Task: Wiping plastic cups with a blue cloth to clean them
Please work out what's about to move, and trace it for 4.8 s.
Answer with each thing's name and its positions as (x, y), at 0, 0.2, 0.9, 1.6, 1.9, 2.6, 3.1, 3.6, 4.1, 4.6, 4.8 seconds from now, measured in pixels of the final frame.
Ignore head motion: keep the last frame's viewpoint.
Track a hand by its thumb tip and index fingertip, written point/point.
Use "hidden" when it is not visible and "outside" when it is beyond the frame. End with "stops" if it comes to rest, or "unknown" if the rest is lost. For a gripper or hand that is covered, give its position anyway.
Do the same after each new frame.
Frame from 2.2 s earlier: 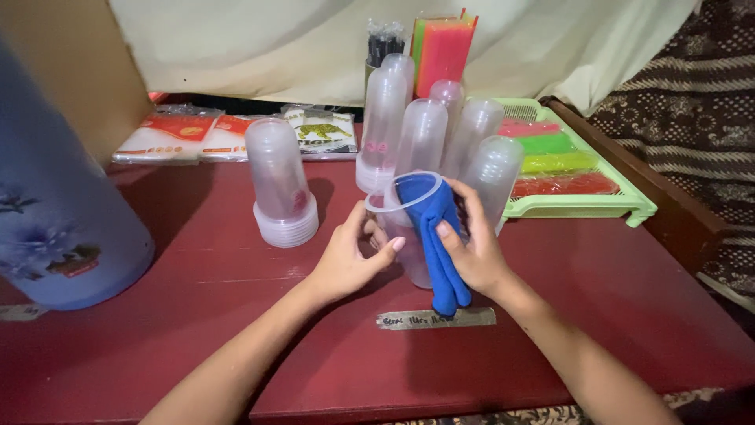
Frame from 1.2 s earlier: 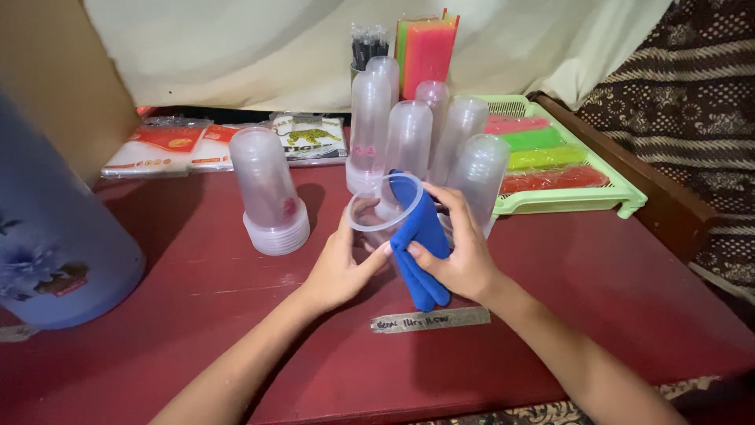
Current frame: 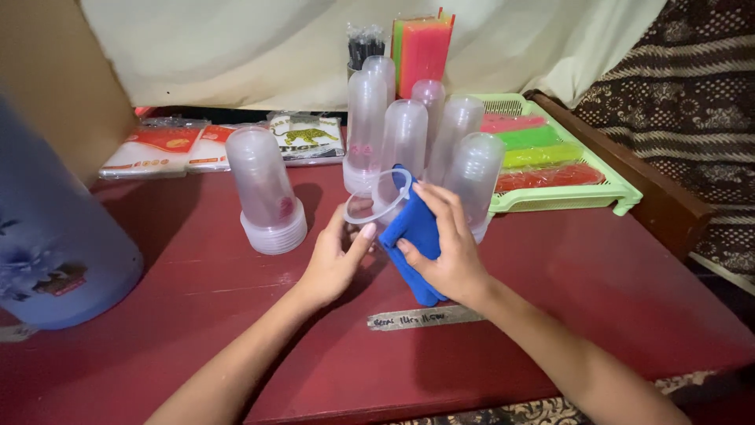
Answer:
clear plastic cup: (387, 224) (380, 223) (371, 224) (379, 222) (377, 222) (373, 220) (376, 222) (372, 239) (376, 244) (378, 257) (381, 258)
blue cloth: (414, 236) (400, 236) (408, 237) (406, 246) (404, 250) (401, 254) (405, 248) (424, 245) (411, 234) (405, 249) (410, 254)
left hand: (372, 229)/(374, 205) (365, 218)/(368, 211) (350, 205)/(385, 236) (359, 214)/(389, 242) (358, 209)/(391, 233) (356, 212)/(382, 238) (359, 209)/(390, 236) (336, 194)/(367, 221) (402, 275)/(384, 207) (403, 285)/(389, 227) (407, 286)/(396, 236)
right hand: (399, 240)/(414, 187) (387, 253)/(399, 197) (378, 290)/(379, 241) (387, 295)/(395, 264) (380, 304)/(386, 267) (368, 320)/(375, 255) (376, 308)/(386, 257) (433, 267)/(430, 216) (430, 278)/(387, 192) (393, 282)/(382, 200) (412, 249)/(398, 189)

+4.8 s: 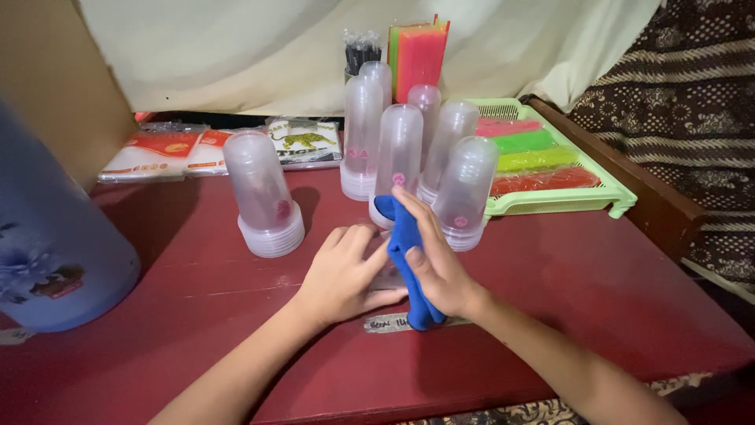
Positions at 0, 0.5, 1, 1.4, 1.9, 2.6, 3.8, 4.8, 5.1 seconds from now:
clear plastic cup: (380, 262) (372, 258) (378, 265) (382, 262) (376, 251) (383, 249) (376, 254) (392, 223) (390, 230)
blue cloth: (408, 257) (401, 250) (399, 252) (410, 255) (408, 247) (417, 257) (409, 249) (439, 231) (435, 235)
left hand: (406, 289)/(394, 240) (402, 282)/(375, 215) (398, 292)/(386, 238) (402, 292)/(389, 234) (398, 273)/(384, 216) (401, 278)/(403, 240) (346, 217)/(356, 246) (346, 229)/(341, 202) (339, 218)/(351, 214)
right hand: (409, 252)/(396, 193) (402, 237)/(387, 207) (388, 279)/(385, 202) (397, 252)/(393, 195) (410, 232)/(401, 186) (401, 234)/(404, 194) (382, 317)/(400, 223) (451, 216)/(425, 227) (434, 236)/(432, 192)

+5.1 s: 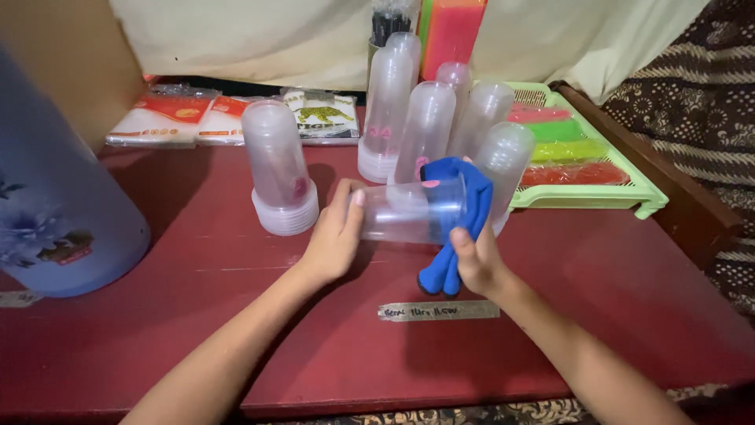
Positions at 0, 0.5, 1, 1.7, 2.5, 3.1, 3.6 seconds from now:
clear plastic cup: (410, 213) (399, 222) (393, 232) (396, 210) (402, 228) (398, 214) (373, 199)
blue cloth: (458, 221) (454, 225) (445, 241) (443, 229) (435, 246) (440, 232) (409, 231)
left hand: (358, 197)/(369, 192) (353, 177)/(385, 208) (350, 172)/(364, 197) (357, 171)/(353, 168) (414, 237)/(406, 186) (415, 227)/(394, 172) (379, 198)/(345, 147)
right hand: (458, 222)/(457, 176) (420, 294)/(462, 192) (416, 302)/(441, 213) (432, 255)/(440, 183) (434, 247)/(422, 180) (448, 269)/(431, 182) (415, 292)/(384, 226)

